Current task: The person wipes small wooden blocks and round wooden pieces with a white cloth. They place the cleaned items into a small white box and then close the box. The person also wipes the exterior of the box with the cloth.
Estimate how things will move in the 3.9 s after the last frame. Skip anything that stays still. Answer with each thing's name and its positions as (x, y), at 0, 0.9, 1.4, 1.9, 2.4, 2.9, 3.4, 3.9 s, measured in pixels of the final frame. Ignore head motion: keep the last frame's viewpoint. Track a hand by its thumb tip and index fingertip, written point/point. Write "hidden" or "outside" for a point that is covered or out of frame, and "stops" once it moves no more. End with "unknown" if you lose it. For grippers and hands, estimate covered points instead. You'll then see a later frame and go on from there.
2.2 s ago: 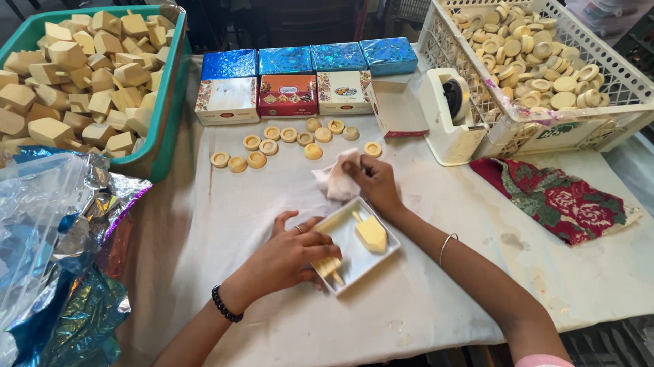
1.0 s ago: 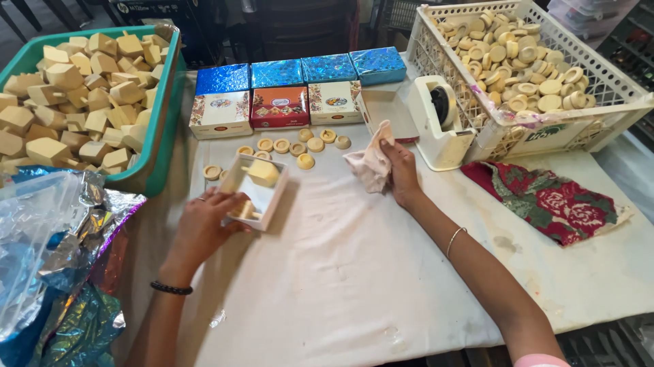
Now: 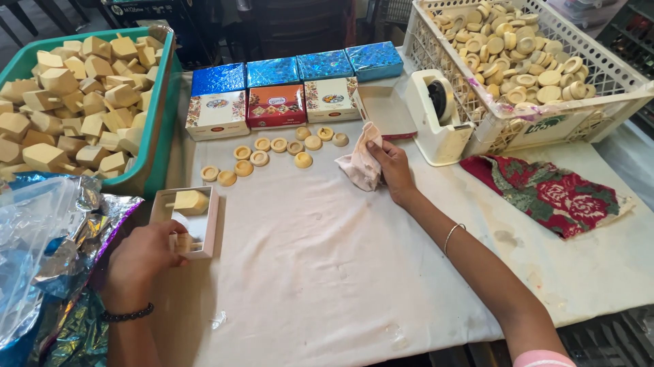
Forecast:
white wiping cloth: (362, 160) (358, 161) (342, 168) (313, 187) (316, 189) (320, 188) stops
round wooden piece: (279, 145) (284, 137) (321, 184) (310, 201) (315, 202) (323, 198) (320, 202) (316, 205)
left hand: (183, 263)/(180, 233) (276, 142)/(276, 133) (317, 185)/(315, 176) (309, 206)/(311, 195) (313, 209)/(311, 197) (317, 207)/(315, 194) (312, 217)/(310, 201) (304, 219)/(305, 205)
right hand: (371, 142)/(364, 147) (365, 146)/(359, 150) (352, 169)/(343, 162) (322, 203)/(312, 187) (323, 203)/(319, 188) (330, 200)/(324, 183) (329, 202)/(321, 188) (324, 204)/(321, 193)

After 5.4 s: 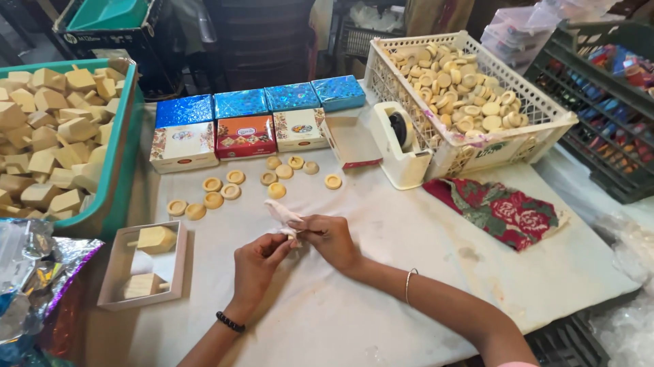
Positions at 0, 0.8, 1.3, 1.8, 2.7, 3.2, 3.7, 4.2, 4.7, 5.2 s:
white wiping cloth: (287, 219) (289, 220) (289, 220) (287, 226) (297, 242) (292, 220) (301, 236) (300, 241) (294, 244) (295, 244)
round wooden piece: (289, 238) (291, 236) (293, 240) (294, 239) (291, 235) (303, 238) (292, 233) (288, 231) stops
left hand: (291, 243)/(289, 238) (290, 243)/(288, 234) (294, 247)/(286, 225) (293, 251)/(287, 223) (283, 247)/(286, 225) (303, 250)/(293, 231) (291, 246)/(286, 226) (294, 240)/(280, 226) (283, 232)/(282, 227) (285, 235)/(287, 228)
right hand: (299, 233)/(291, 221) (300, 232)/(295, 219) (300, 234)/(297, 225) (300, 233)/(297, 229) (298, 235)/(289, 236) (303, 223)/(299, 218) (301, 232)/(291, 228) stops

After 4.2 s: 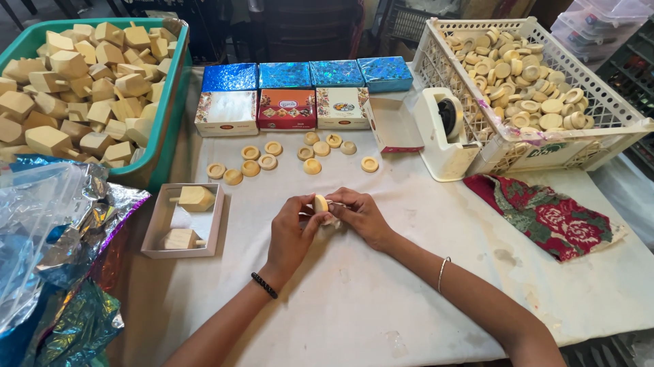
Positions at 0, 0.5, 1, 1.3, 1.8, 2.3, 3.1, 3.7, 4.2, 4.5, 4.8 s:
white wiping cloth: (331, 216) (326, 219) (326, 219) (327, 214) (324, 194) (326, 190) (322, 192) (329, 217) (314, 194) (321, 202) (322, 200)
round wooden piece: (321, 205) (315, 201) (318, 203) (319, 206) (316, 210) (321, 212) (315, 206) (316, 203) (313, 213) (321, 217) (328, 220)
left hand: (327, 214)/(314, 199) (316, 206)/(314, 201) (317, 209)/(319, 203) (318, 209)/(323, 204) (311, 202)/(323, 208) (319, 207)/(322, 204) (313, 205)/(316, 199) (323, 215)/(313, 192) (324, 221)/(305, 184) (328, 225)/(304, 182) (333, 228)/(308, 186)
right hand: (331, 207)/(321, 203) (327, 212)/(317, 204) (334, 213)/(321, 205) (341, 213)/(321, 204) (338, 217)/(325, 208) (340, 204)/(331, 191) (334, 220)/(324, 209) (334, 211)/(326, 202) (326, 218)/(322, 210) (324, 222)/(318, 204) (327, 212)/(324, 200)

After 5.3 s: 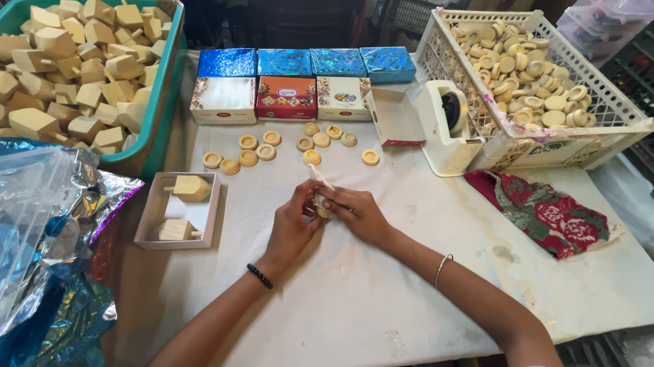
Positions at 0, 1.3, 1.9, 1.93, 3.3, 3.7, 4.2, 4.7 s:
round wooden piece: (324, 210) (320, 208) (317, 207) (317, 206) (317, 198) stops
left hand: (326, 217)/(318, 181) (319, 215)/(306, 183) (322, 214)/(305, 175) (322, 215)/(306, 175) (316, 205)/(313, 190) (311, 205)/(301, 189) (315, 205)/(311, 193) (312, 206)/(303, 196)

